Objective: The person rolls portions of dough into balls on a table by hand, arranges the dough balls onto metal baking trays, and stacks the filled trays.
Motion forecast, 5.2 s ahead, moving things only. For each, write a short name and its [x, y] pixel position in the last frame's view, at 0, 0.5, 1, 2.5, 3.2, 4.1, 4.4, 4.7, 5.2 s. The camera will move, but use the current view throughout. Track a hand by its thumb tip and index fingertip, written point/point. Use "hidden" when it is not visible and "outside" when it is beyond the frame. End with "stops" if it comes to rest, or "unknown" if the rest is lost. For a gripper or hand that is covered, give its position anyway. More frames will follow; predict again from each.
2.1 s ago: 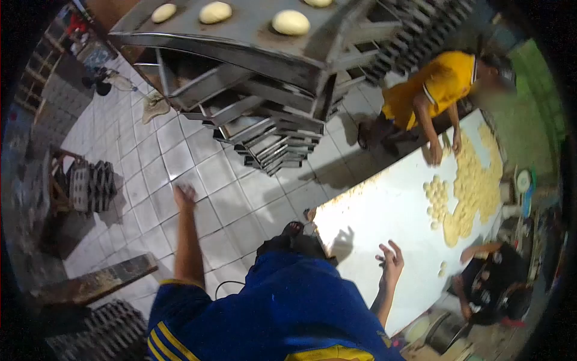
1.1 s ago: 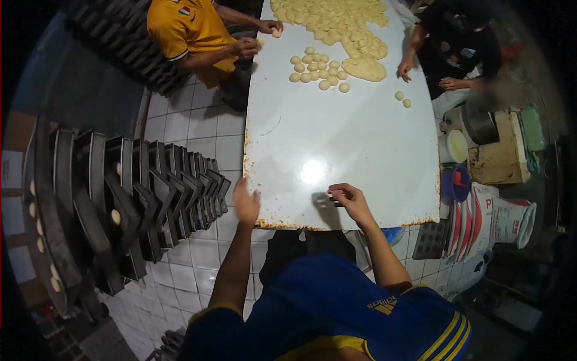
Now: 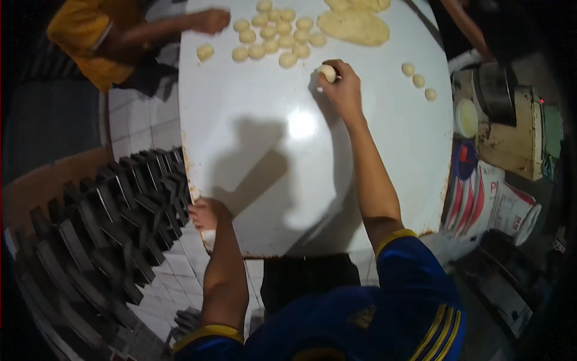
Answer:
pale dough ball: [327, 73] [327, 173] [335, 144] [353, 140] [381, 71] stops
pale dough ball: [317, 40] [317, 40] [317, 40] [317, 40] [317, 40] [358, 109] [359, 108] [365, 114] [349, 123]
left hand: [195, 201]/[194, 209] [195, 200]/[196, 208] [195, 200]/[195, 208] [297, 173]/[278, 159] [297, 172]/[274, 161] [298, 171]/[274, 162] unknown
right hand: [320, 76]/[326, 66] [318, 168]/[321, 165] [321, 138]/[326, 139] [348, 138]/[351, 127] [327, 49]/[327, 33] [344, 107]/[348, 108] [347, 99]/[353, 104] [354, 106]/[359, 110] [337, 116]/[344, 120]

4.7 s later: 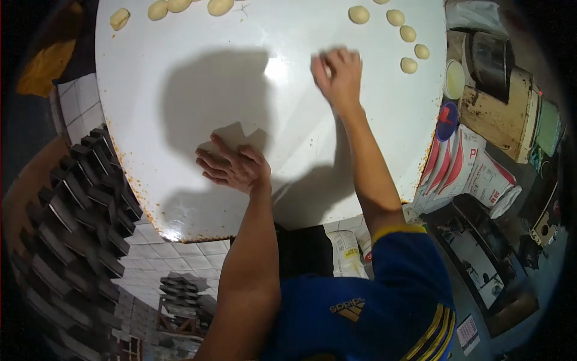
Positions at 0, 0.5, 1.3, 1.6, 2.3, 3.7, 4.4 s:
pale dough ball: [331, 70] [306, 82] [336, 68] [376, 27] [375, 17] stops
pale dough ball: [220, 6] [220, 6] [220, 6] [220, 6] [223, 10] [292, 50] [303, 60]
right hand: [314, 59]/[322, 65] [289, 74]/[299, 79] [326, 68]/[331, 59] [374, 34]/[380, 18] [225, 13]/[220, 1] [270, 47]/[278, 48] [283, 56]/[292, 57]

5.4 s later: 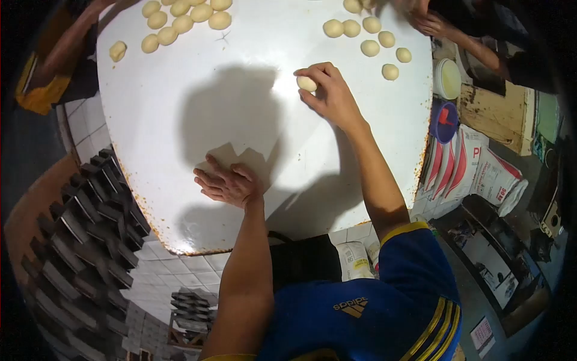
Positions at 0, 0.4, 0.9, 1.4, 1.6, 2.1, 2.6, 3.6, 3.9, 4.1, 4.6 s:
pale dough ball: [307, 83] [351, 42] stops
pale dough ball: [151, 43] [151, 43] [153, 42] [184, 122] [180, 124] [172, 129] [193, 101] [172, 116] [197, 111] [185, 110] [319, 50]
pale dough ball: [167, 36] [167, 36] [162, 38] [237, 106] [244, 106] [259, 106] [261, 102] [265, 94] [250, 101] [256, 98] [366, 42]
left hand: [233, 165]/[207, 157] [219, 161]/[194, 152] [153, 47]/[147, 28] [185, 124]/[180, 108] [204, 139]/[201, 128] [176, 125]/[170, 122] [197, 98]/[190, 94] [178, 109]/[172, 107] [201, 107]/[201, 93] [187, 117]/[192, 97] [305, 55]/[314, 32]
right hand: [303, 92]/[302, 73] [332, 41]/[343, 23] [163, 41]/[163, 26] [228, 112]/[227, 92] [217, 130]/[219, 123] [242, 105]/[247, 100] [210, 87]/[215, 85] [248, 88]/[255, 89] [236, 107]/[233, 91] [258, 107]/[253, 87] [355, 51]/[369, 37]

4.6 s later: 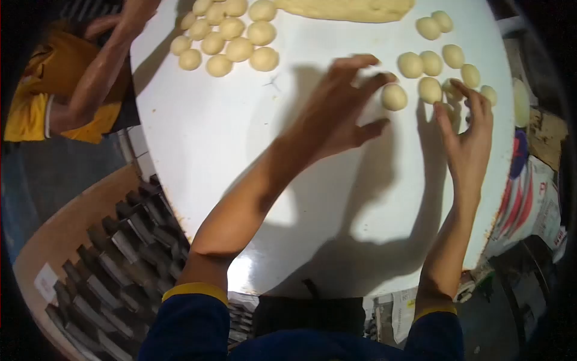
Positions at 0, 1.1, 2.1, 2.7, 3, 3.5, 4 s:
pale dough ball: [453, 90] [444, 117] stops
pale dough ball: [219, 65] [253, 195] hidden [270, 158] [246, 154] [239, 159] [232, 165]
pale dough ball: [264, 60] [322, 194] hidden hidden hidden hidden [343, 163]
left hand: [378, 113]/[389, 82] [255, 199]/[248, 190] [270, 195]/[262, 187] [273, 161]/[265, 155] [251, 155]/[244, 152] [273, 173]/[268, 168] [239, 159]/[233, 157]
right hand: [442, 106]/[458, 84] [299, 196]/[302, 193] [285, 197]/[293, 198] [278, 153]/[283, 153] [299, 148]/[306, 151] [282, 181]/[292, 182] [326, 159]/[326, 160]

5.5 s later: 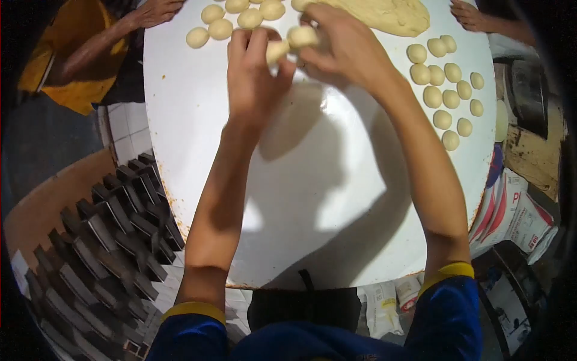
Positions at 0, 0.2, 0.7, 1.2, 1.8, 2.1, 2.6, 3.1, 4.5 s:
pale dough ball: [277, 51] [275, 156] [271, 166] [267, 174] [263, 165] [261, 161] [257, 153] hidden [371, 76]
pale dough ball: [304, 37] [338, 148] [340, 159] [342, 169] [346, 163] [348, 160] [352, 155] hidden [395, 52]
left hand: [282, 58]/[277, 37] [273, 154]/[274, 134] [292, 151]/[284, 133] [274, 171]/[268, 162] [295, 159]/[288, 150] [302, 149]/[295, 143] [267, 149]/[262, 143] [293, 140]/[289, 134] [318, 139]/[320, 104]
right hand: [313, 55]/[309, 32] [343, 161]/[334, 135] [300, 138]/[303, 128] [322, 166]/[330, 162] [305, 156]/[313, 155] [302, 147]/[312, 147] [333, 149]/[342, 151] [311, 133]/[318, 134] outside

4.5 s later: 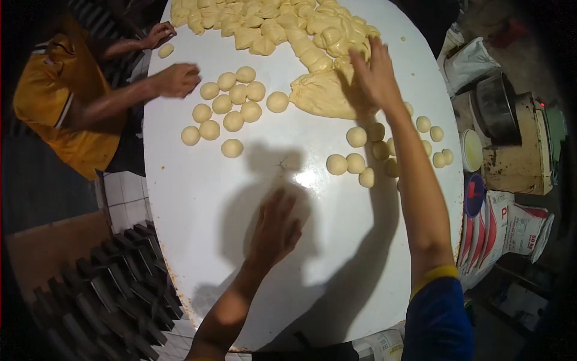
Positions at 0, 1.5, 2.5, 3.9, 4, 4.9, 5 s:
pale dough ball: [232, 148] [232, 148] hidden hidden [251, 260] [264, 230] hidden
pale dough ball: [234, 121] [234, 121] [293, 253] [295, 241] [313, 253] [302, 228] [310, 253]
left hand: [297, 225]/[295, 198] [248, 282]/[266, 246] [274, 258]/[271, 246] [277, 243]/[271, 238] [257, 252]/[253, 248] [270, 224]/[265, 223] [272, 247]/[268, 244]
right hand: [349, 52]/[371, 37] [242, 183]/[260, 151] [281, 255]/[279, 245] [277, 241]/[285, 242] [298, 246]/[305, 247] [288, 230]/[294, 230] [293, 252]/[302, 252]

